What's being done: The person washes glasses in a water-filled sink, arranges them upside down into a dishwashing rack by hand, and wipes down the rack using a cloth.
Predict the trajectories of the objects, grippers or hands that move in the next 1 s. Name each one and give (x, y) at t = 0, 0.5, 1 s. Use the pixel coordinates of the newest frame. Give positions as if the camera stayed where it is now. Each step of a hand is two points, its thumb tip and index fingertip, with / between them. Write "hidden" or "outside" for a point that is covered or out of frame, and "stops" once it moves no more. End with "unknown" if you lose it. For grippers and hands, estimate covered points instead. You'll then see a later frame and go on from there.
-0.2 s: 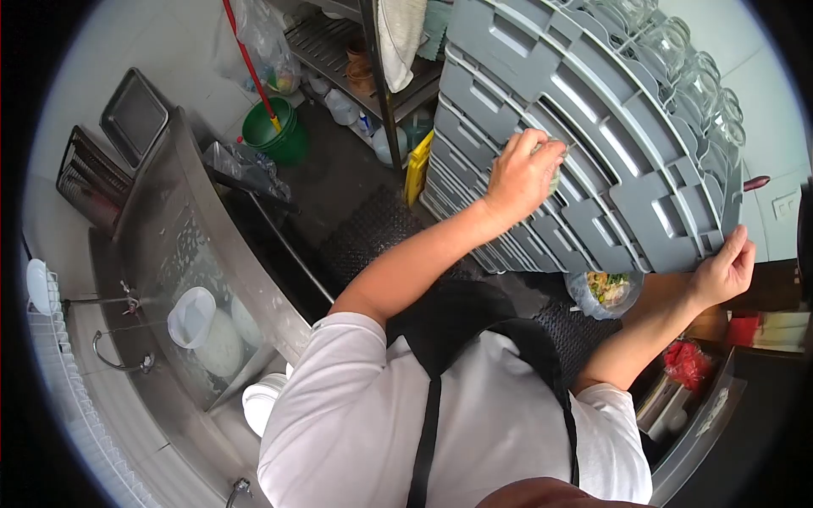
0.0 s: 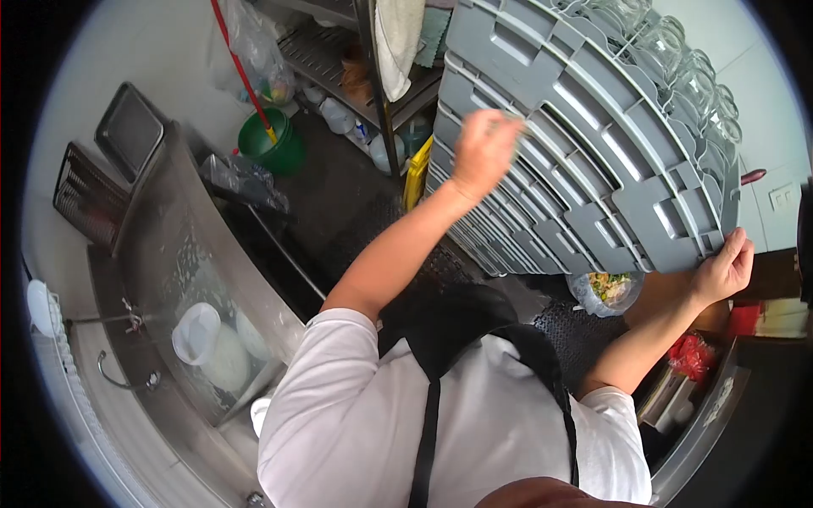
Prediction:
small greenish wiping cloth: (508, 144) (491, 112) (460, 83)
left hand: (507, 131)/(509, 119) (491, 111)/(496, 95) (476, 95)/(485, 84)

